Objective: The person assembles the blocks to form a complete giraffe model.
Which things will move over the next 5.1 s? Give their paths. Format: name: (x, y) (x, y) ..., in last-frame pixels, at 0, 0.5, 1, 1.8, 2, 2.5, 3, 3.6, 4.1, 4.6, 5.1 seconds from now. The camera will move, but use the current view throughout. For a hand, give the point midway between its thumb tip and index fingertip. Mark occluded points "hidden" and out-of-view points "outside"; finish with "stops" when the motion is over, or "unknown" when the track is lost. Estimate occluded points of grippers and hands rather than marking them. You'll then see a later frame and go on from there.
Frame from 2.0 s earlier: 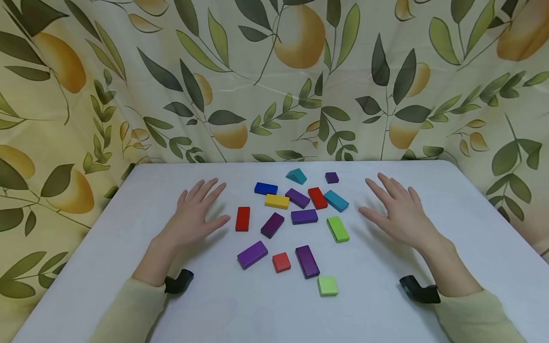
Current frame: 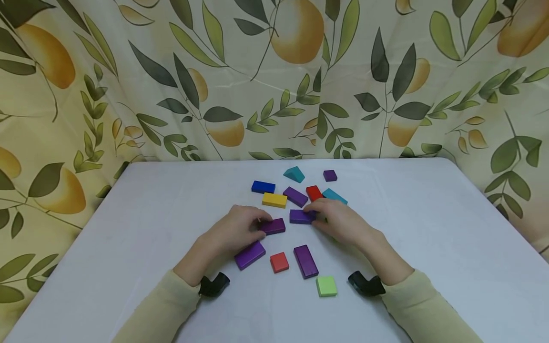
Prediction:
dark purple rectangular block: (272, 227) (273, 241) (275, 245) stops
violet rectangular block: (302, 216) (300, 214) (287, 219) (279, 231) stops
purple rectangular block: (295, 196) (295, 196) (295, 196) (295, 196) (295, 196) (295, 196) (295, 196) (295, 196) (296, 196) (297, 195) (306, 226)
left hand: (280, 228) (282, 242) stops
right hand: (318, 218) (317, 215) (303, 220) (293, 232) (294, 231) (307, 228) (320, 225) (331, 210) (309, 201) (310, 199) (319, 227)

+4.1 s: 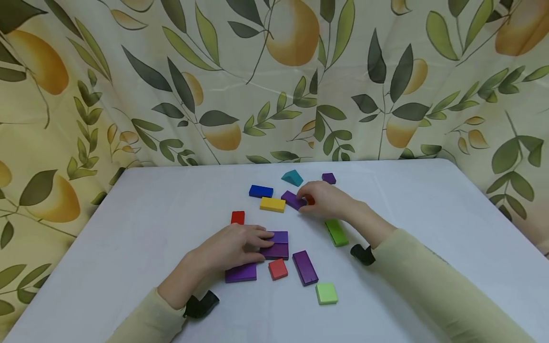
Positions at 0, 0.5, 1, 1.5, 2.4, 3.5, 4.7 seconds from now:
purple rectangular block: (293, 200) (295, 199) (304, 230) (303, 243) (303, 250) stops
dark purple rectangular block: (305, 268) (305, 268) (305, 268) (305, 268) (305, 268) (305, 268) (300, 255)
right hand: (307, 205) (308, 202) (318, 232) (319, 245) (318, 253) (316, 259) (309, 254)

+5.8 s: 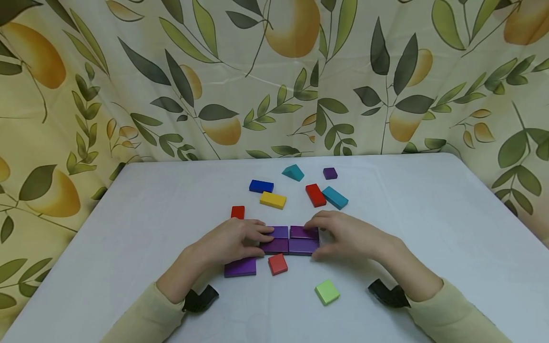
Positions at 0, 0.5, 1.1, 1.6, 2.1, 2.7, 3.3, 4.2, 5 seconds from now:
red rectangular block: (316, 195) (316, 195) (316, 195) (316, 195) (316, 195) (316, 195) (314, 195) (314, 249) (319, 273)
right hand: (317, 242) (316, 244) (316, 243) (316, 243) (316, 235) (325, 196) (322, 196) (319, 251) (321, 276)

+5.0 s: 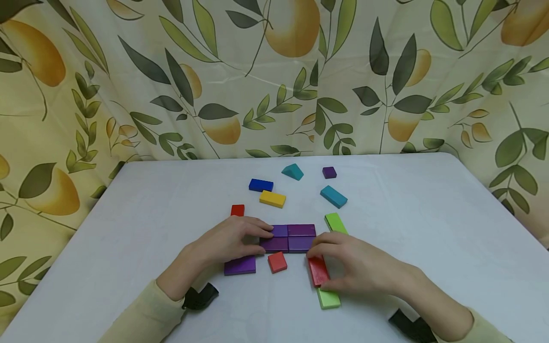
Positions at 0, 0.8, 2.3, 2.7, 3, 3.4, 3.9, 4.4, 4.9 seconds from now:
bright purple rectangular block: (240, 266) (240, 266) (240, 266) (240, 266) (240, 266) (240, 266) (240, 266) (242, 275) (257, 273)
right hand: (320, 274) (331, 268) (314, 254) stops

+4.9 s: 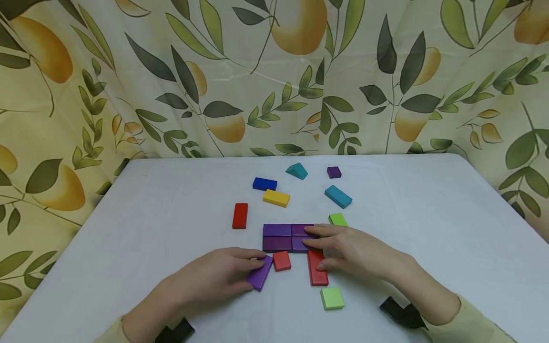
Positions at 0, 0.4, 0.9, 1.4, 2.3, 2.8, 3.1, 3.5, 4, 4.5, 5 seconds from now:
bright purple rectangular block: (260, 272) (265, 271) (268, 268) stops
small red square block: (281, 261) (281, 261) (281, 261) (281, 261) (281, 261) (281, 261) (281, 261) (287, 267) (295, 280) (276, 294) (268, 294)
left hand: (271, 277) (277, 276) (280, 273) (285, 251) (288, 252) unknown

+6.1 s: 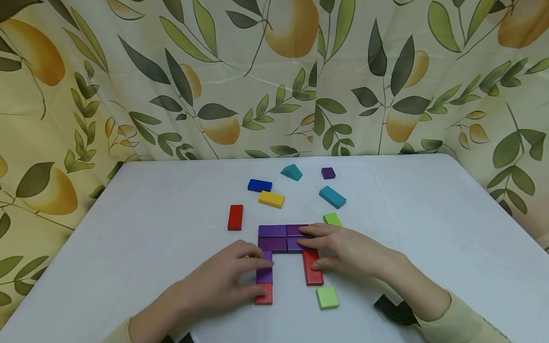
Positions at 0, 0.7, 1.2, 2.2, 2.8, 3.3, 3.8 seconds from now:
light green square block: (328, 297) (328, 297) (328, 297) (324, 301) (318, 296) stops
left hand: (281, 278) (282, 255) stops

